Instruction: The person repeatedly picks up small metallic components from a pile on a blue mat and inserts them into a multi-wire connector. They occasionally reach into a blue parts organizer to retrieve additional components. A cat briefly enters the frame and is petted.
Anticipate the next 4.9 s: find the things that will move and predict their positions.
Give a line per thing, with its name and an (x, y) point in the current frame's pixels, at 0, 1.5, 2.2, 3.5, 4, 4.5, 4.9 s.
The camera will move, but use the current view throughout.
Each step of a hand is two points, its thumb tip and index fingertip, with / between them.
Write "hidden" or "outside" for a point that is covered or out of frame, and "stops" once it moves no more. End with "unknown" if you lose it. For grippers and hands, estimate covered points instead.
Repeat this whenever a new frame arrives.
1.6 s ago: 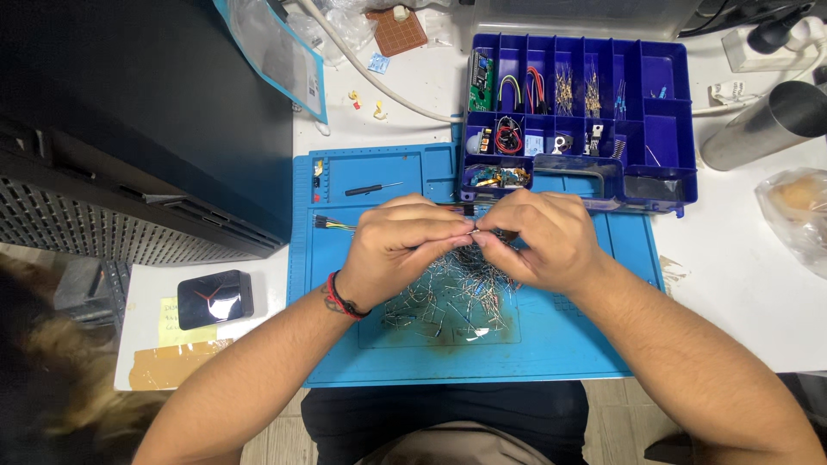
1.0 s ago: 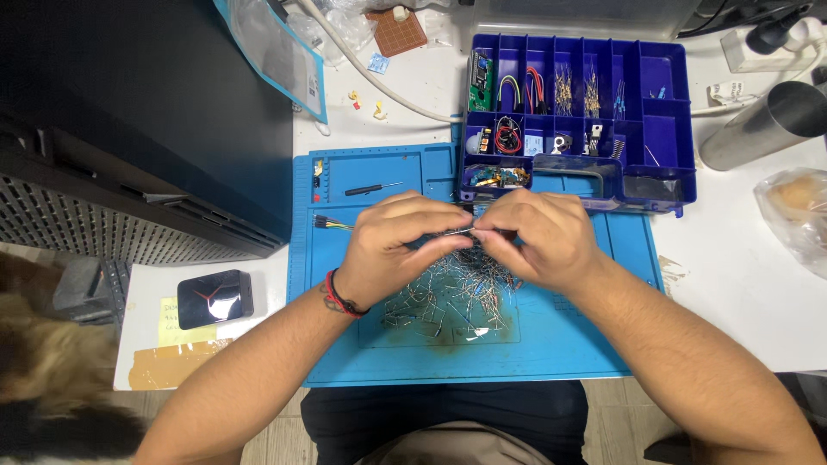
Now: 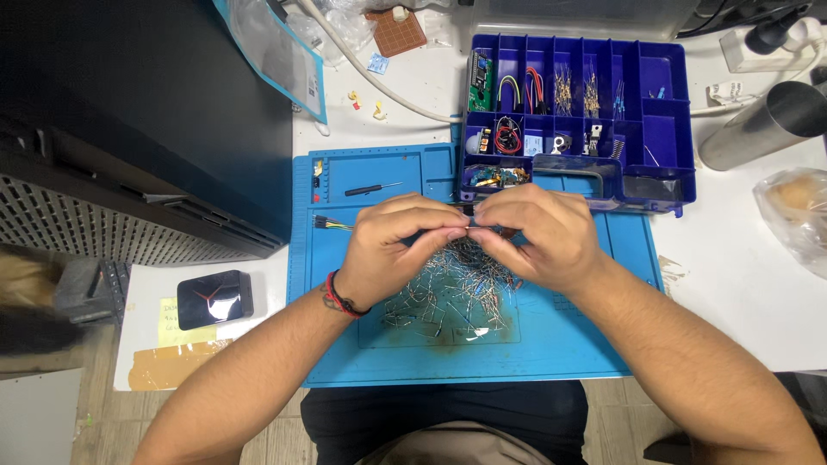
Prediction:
small resistor with wire leads: (469, 227) (466, 222) (468, 222) (607, 80) hidden hidden hidden
left hand: (460, 229)/(466, 225) (457, 226)/(461, 222) (457, 224)/(461, 220) (460, 223)/(462, 207) (449, 255)/(457, 233) (448, 251)/(446, 245) (447, 244)/(436, 243)
right hand: (474, 223)/(476, 219) (472, 218)/(474, 213) (474, 217)/(474, 218) (615, 87)/(615, 75) (551, 136)/(547, 130) (491, 197)/(485, 195) (468, 256)/(473, 244)

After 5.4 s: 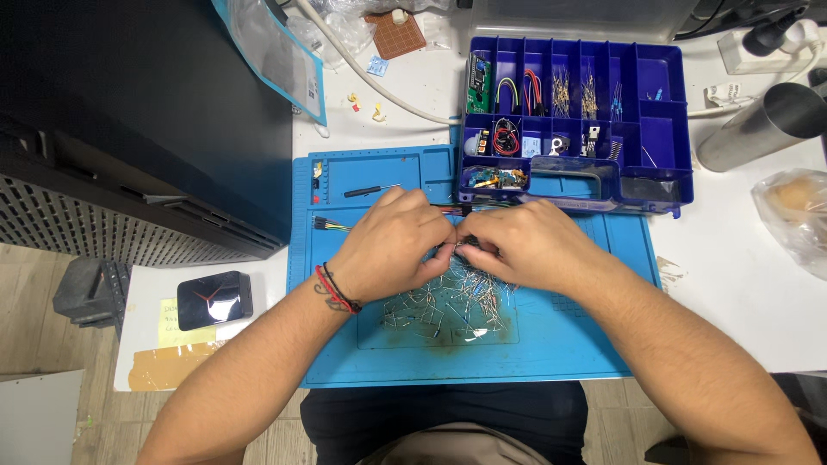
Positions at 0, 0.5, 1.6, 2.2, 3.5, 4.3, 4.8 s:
small resistor with wire leads: (457, 244) (459, 236) (466, 225) stops
left hand: (448, 243)/(437, 247) (454, 240)/(446, 237) (464, 234)/(464, 223) (460, 227)/(464, 228) (457, 229)/(458, 224) stops
right hand: (467, 249)/(472, 243) (466, 232)/(470, 230) (476, 219)/(473, 217) (473, 217)/(468, 218) (470, 221)/(466, 220) (469, 216)/(467, 212) (473, 215)/(469, 220)

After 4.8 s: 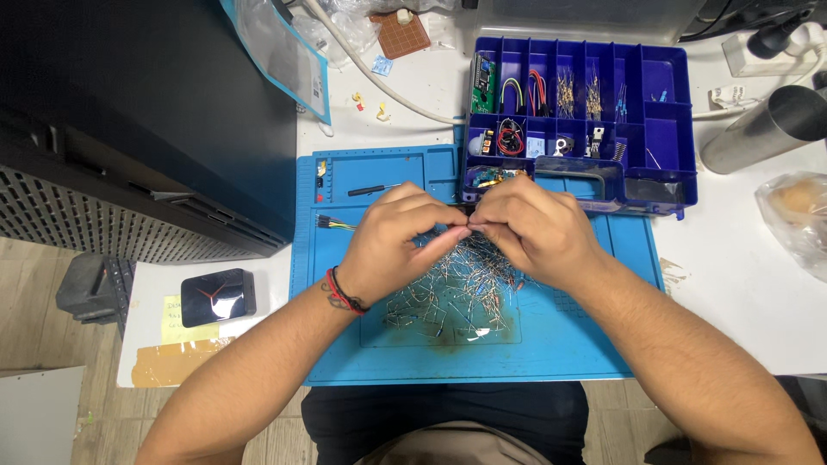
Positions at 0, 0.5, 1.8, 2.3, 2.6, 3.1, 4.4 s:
right hand: (478, 214)/(473, 219) (473, 222)/(476, 223) (469, 220)/(464, 224) (469, 223)/(467, 223) (467, 227)/(469, 229) (466, 231)/(466, 233) (464, 243)/(461, 192)

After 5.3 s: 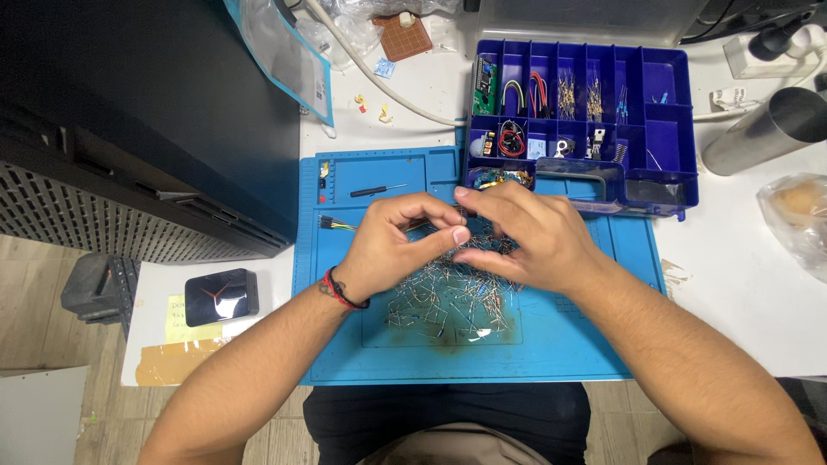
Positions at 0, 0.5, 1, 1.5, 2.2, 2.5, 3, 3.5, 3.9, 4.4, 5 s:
small resistor with wire leads: hidden hidden hidden hidden (471, 234) (465, 223) (466, 222) (466, 224) (465, 220) (467, 211) (468, 221)
left hand: (464, 234)/(463, 221) (455, 213)/(459, 192) (459, 217)/(464, 199) (464, 281)/(484, 256) (466, 237)/(466, 235) (458, 221)/(461, 217) (458, 225)/(459, 224) (459, 227)/(461, 218) (459, 223)/(463, 214) (455, 225)/(465, 208) (470, 231)/(469, 213)
right hand: (459, 247)/(456, 189) (528, 159)/(564, 89) (593, 109)/(637, 38) (516, 172)/(530, 115) (477, 241)/(480, 219) (467, 248)/(482, 225) (477, 219)/(477, 218) (472, 221)/(472, 218) (471, 219)/(470, 214) (479, 206)/(476, 208) (479, 212)/(478, 216)

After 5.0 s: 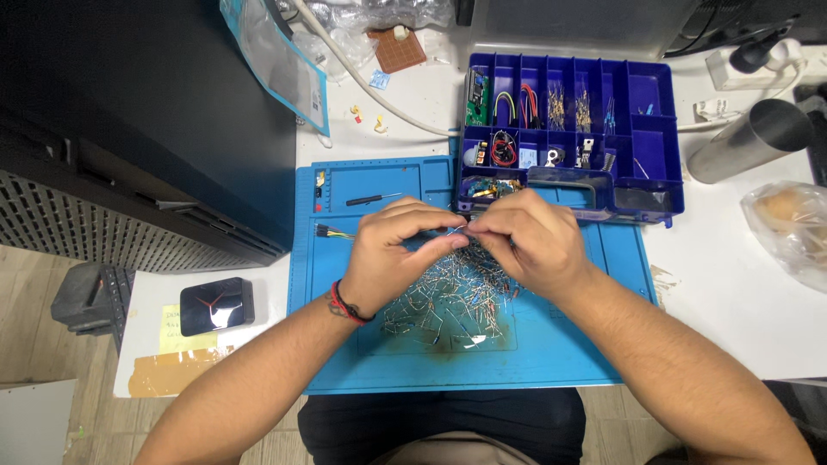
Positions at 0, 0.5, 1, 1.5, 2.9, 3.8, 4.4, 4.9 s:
small resistor with wire leads: (463, 230) (463, 229) (462, 227) (465, 227) (597, 100) hidden hidden hidden
left hand: (465, 239)/(463, 222) (456, 226)/(462, 226) (453, 226)/(460, 227) (460, 228)/(467, 222) (459, 229)/(457, 215) (464, 278)/(466, 255) (461, 271)/(457, 265) (463, 248)/(467, 243)
right hand: (473, 221)/(472, 225) (472, 218)/(471, 223) (472, 219)/(468, 222) (471, 218)/(471, 219) (603, 106)/(611, 108) (512, 189)/(507, 183) (487, 219)/(481, 214) (475, 242)/(475, 238)

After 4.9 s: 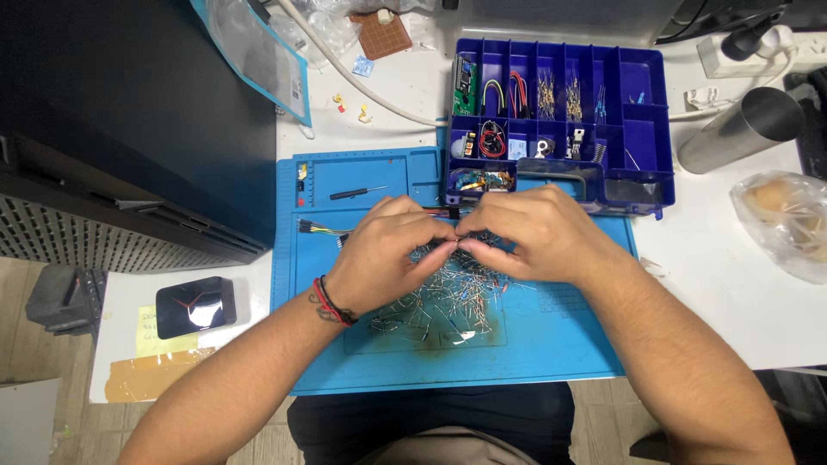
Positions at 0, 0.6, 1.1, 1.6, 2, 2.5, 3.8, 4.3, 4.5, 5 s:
left hand: (451, 244)/(455, 238) (446, 238)/(451, 233) (441, 235)/(452, 227) (442, 234)/(451, 226) (436, 222)/(441, 191) (437, 241)/(447, 226) (445, 239)/(445, 234) (437, 225)/(440, 226) (441, 228)/(444, 229) (444, 229)/(448, 222)
right hand: (463, 238)/(463, 233) (464, 229)/(464, 236) (467, 220)/(466, 228) (467, 219)/(466, 228) (530, 147)/(523, 153) (598, 95)/(601, 72) (459, 232)/(466, 231) (462, 235)/(460, 223) (457, 233)/(457, 220) (458, 225)/(458, 223)

